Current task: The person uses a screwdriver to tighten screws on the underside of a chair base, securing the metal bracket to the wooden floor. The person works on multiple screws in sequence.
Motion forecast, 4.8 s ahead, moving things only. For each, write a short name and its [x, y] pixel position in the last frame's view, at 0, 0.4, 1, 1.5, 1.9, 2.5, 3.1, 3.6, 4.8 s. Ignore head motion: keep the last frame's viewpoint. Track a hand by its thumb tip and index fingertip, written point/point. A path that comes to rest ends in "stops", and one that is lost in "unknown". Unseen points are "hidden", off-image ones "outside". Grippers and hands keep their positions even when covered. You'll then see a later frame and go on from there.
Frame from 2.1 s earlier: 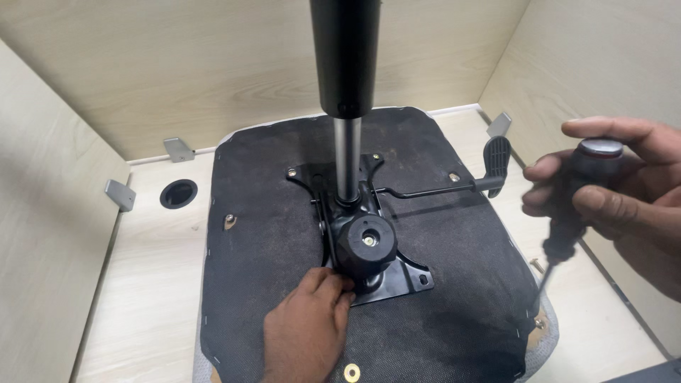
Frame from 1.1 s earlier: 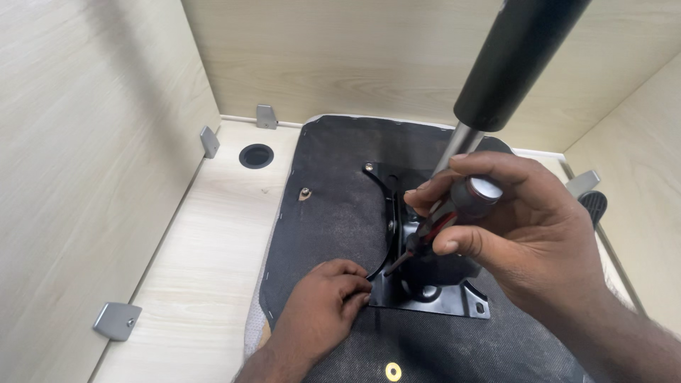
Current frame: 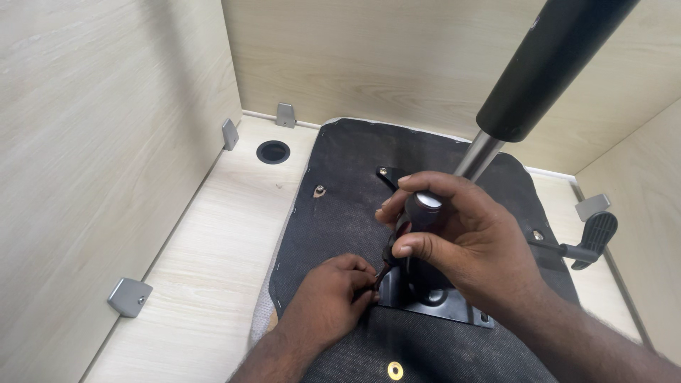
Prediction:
red and black screwdriver: [410, 227] [402, 230] [402, 235] [398, 248] [404, 233] [404, 234] [400, 234] stops
right hand: [404, 244]/[403, 188] [400, 247]/[393, 192] [403, 249]/[398, 198] [395, 281]/[397, 220] [402, 249]/[399, 205] [398, 251]/[393, 204] [399, 250]/[393, 204] [397, 259]/[386, 206] [404, 248]/[393, 193]

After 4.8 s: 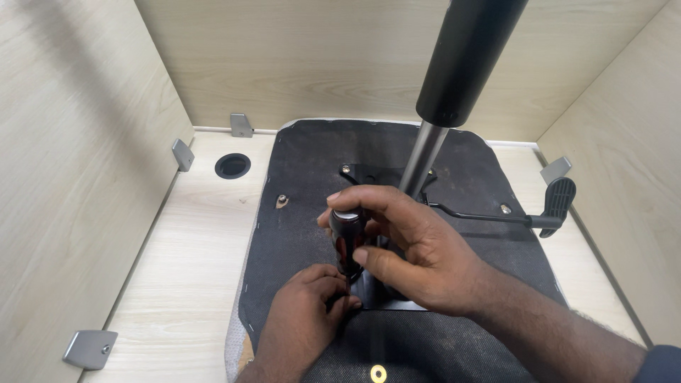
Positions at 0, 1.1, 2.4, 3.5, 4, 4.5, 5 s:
left hand: [358, 303]/[348, 290] [356, 303]/[345, 293] [352, 301]/[347, 293] [346, 302]/[350, 292] [344, 309]/[350, 295] [348, 300]/[348, 295] [351, 300]/[339, 294]
right hand: [356, 255]/[335, 201] [366, 236]/[342, 192] [367, 241]/[341, 197] [357, 256]/[327, 212] [345, 272]/[325, 217] [356, 255]/[328, 212] [354, 253]/[328, 216]

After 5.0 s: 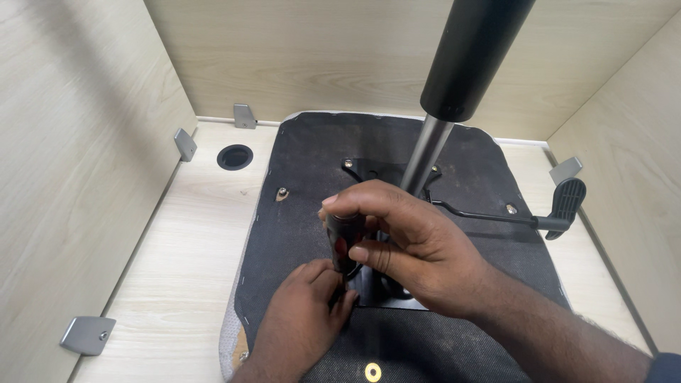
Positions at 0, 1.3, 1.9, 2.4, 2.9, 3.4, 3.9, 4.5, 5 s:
red and black screwdriver: [343, 245] [344, 243] [346, 239] [354, 233] stops
right hand: [355, 249]/[328, 210] [343, 268]/[332, 212] [343, 265]/[335, 201] [352, 251]/[340, 192] [351, 249]/[338, 196] [346, 265]/[333, 196] [350, 258]/[333, 195] stops

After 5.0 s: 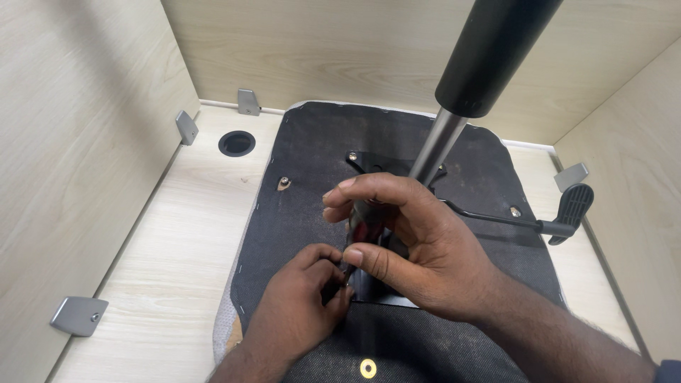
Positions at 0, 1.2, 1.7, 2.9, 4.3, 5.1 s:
right hand: [356, 253]/[343, 190] [356, 254]/[340, 193] [357, 256]/[345, 191] [360, 250]/[346, 183] [358, 253]/[345, 186] [362, 247]/[353, 178]

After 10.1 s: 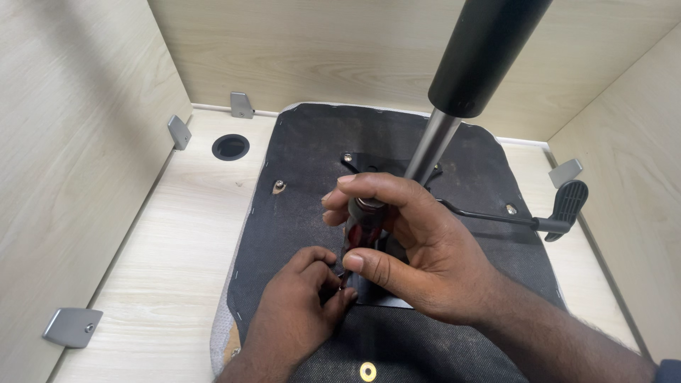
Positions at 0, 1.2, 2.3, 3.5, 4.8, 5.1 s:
left hand: [353, 299]/[339, 287] [345, 302]/[348, 274] [351, 303]/[348, 281] [348, 296]/[343, 282] [357, 302]/[342, 270] [346, 295]/[343, 287]

